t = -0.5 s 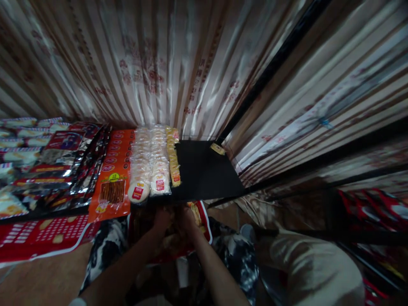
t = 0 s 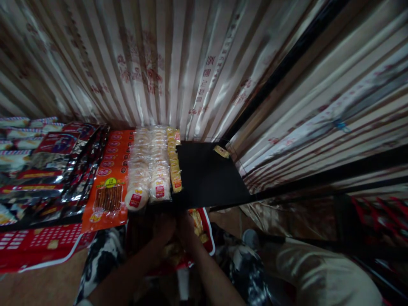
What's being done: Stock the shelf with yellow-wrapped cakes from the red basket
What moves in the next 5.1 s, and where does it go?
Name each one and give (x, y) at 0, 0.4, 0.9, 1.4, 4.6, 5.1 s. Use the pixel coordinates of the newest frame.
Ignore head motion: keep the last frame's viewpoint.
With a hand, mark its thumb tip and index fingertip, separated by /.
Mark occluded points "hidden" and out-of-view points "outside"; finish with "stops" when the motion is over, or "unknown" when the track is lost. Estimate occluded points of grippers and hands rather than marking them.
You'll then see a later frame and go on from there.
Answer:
yellow-wrapped cake: hidden hidden (186, 222) (193, 213) (178, 143) (178, 143)
left hand: (171, 218)/(176, 217) (176, 228)/(181, 218) (175, 228)/(179, 215) (186, 217)/(188, 211) unknown
right hand: (177, 216)/(174, 211) (180, 223)/(176, 214) (191, 223)/(187, 215) (202, 210)/(196, 208) (200, 209)/(196, 198) (174, 222)/(168, 217)

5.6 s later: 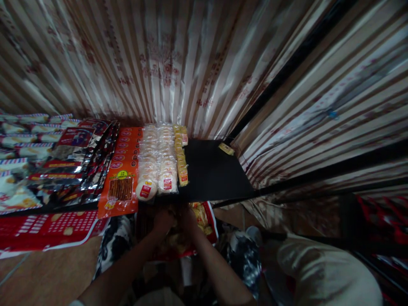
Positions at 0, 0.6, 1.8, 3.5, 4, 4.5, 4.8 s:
yellow-wrapped cake: hidden (192, 222) (200, 155) hidden (185, 142) stops
left hand: (170, 214)/(174, 217) (184, 220)/(184, 212) (207, 163)/(200, 158) unknown
right hand: (180, 212)/(176, 205) (196, 213)/(191, 217) (201, 158)/(200, 152) unknown

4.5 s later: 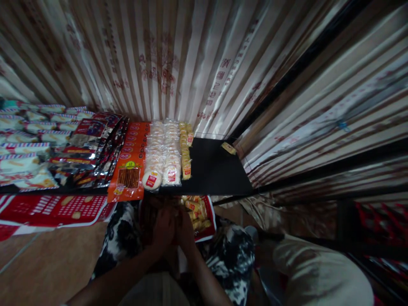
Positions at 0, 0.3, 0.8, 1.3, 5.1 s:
yellow-wrapped cake: hidden hidden (181, 206) (195, 202) (191, 142)
left hand: (170, 216)/(173, 210) (163, 226)/(164, 212) (181, 214)/(181, 204) (194, 201)/(196, 203) (166, 210)/(168, 205)
right hand: (178, 218)/(176, 207) (173, 218)/(170, 208) (185, 211)/(185, 203) (200, 205)/(201, 192) (177, 216)/(173, 205)

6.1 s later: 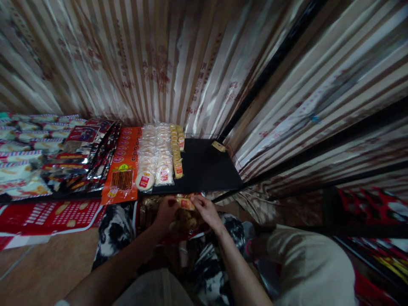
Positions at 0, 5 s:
yellow-wrapped cake: (185, 203) (182, 147)
left hand: (180, 203)/(177, 200) (169, 206)/(170, 202)
right hand: (191, 199)/(189, 201) (173, 201)/(169, 201)

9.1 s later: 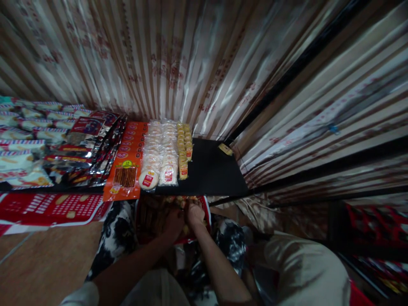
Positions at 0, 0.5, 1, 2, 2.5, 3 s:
yellow-wrapped cake: hidden hidden (195, 202) (192, 158) stops
left hand: (180, 215)/(185, 215) (179, 215)/(183, 213) (190, 207)/(192, 199) (199, 173)/(193, 165) (199, 172)/(193, 163) (202, 168)/(199, 163)

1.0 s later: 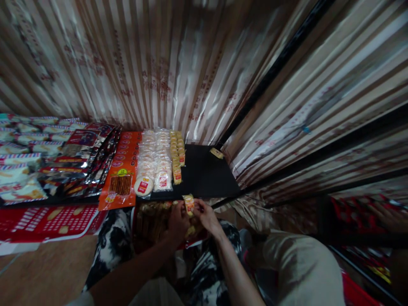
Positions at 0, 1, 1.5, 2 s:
yellow-wrapped cake: (189, 205) (185, 163) stops
left hand: (185, 211)/(187, 203) (192, 177)/(187, 170) (193, 176)/(186, 168) (195, 172)/(192, 168)
right hand: (192, 209)/(190, 203) (185, 167)/(186, 163) (186, 167)/(187, 159) unknown

